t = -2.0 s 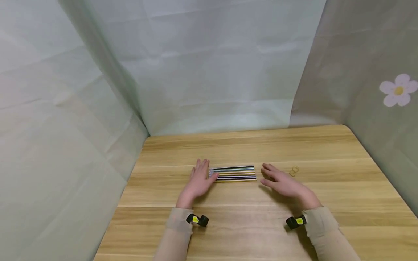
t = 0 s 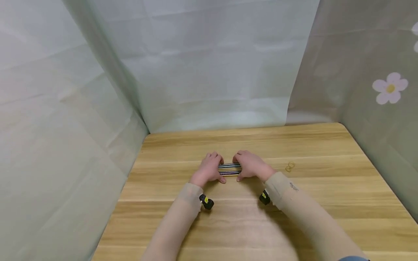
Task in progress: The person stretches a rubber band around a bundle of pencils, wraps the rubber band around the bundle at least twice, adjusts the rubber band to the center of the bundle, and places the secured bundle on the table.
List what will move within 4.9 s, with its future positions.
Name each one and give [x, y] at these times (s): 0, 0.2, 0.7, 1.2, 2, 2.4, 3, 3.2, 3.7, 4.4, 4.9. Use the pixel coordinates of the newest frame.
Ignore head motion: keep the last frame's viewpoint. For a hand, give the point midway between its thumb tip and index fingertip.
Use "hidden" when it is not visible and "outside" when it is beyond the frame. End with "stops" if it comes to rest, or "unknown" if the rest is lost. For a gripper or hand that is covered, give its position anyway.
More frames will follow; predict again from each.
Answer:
right hand: [229, 172] [229, 173] [230, 176] [230, 176] [231, 178] [232, 178] [230, 174] [230, 173] [231, 169] [231, 168] [238, 160]

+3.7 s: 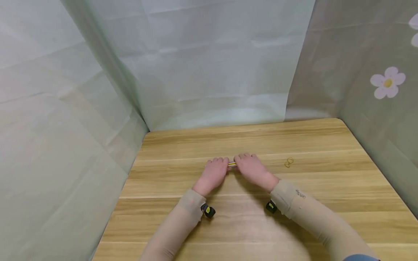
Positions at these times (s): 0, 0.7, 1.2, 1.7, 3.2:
right hand: [230, 166] [230, 164] [238, 157] [240, 160] [239, 161]

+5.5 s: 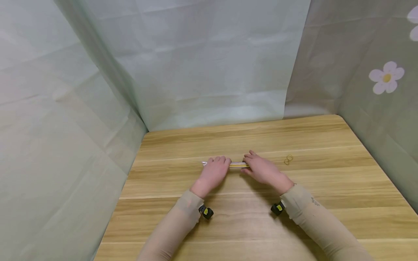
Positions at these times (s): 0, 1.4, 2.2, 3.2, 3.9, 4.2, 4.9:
bundle of pencils: [228, 165] [227, 164] [228, 164] [227, 162] [227, 162] [226, 162] [220, 164]
right hand: [236, 165] [236, 164] [238, 169] [239, 161] [240, 163] [239, 163] [272, 157]

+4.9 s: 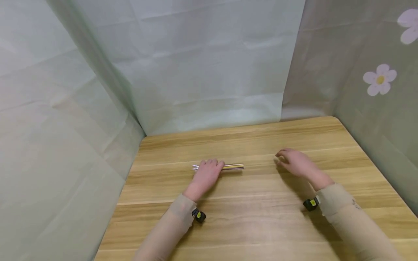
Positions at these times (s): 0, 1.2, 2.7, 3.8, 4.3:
yellow rubber band: hidden [285, 162] [258, 157] [250, 162] [251, 162]
left hand: [214, 168] [216, 169] [220, 169] [223, 171] [223, 171]
right hand: [270, 159] [277, 162] [253, 156] [242, 162] [243, 160]

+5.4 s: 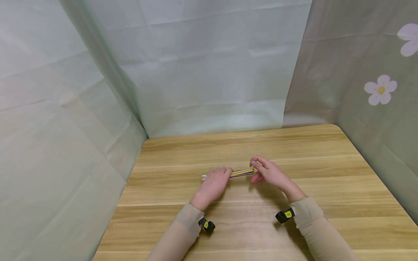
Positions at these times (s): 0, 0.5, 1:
yellow rubber band: [251, 167] [246, 169] [241, 171]
left hand: [225, 177] [224, 176] [220, 170]
right hand: [244, 164] [237, 169] [234, 172]

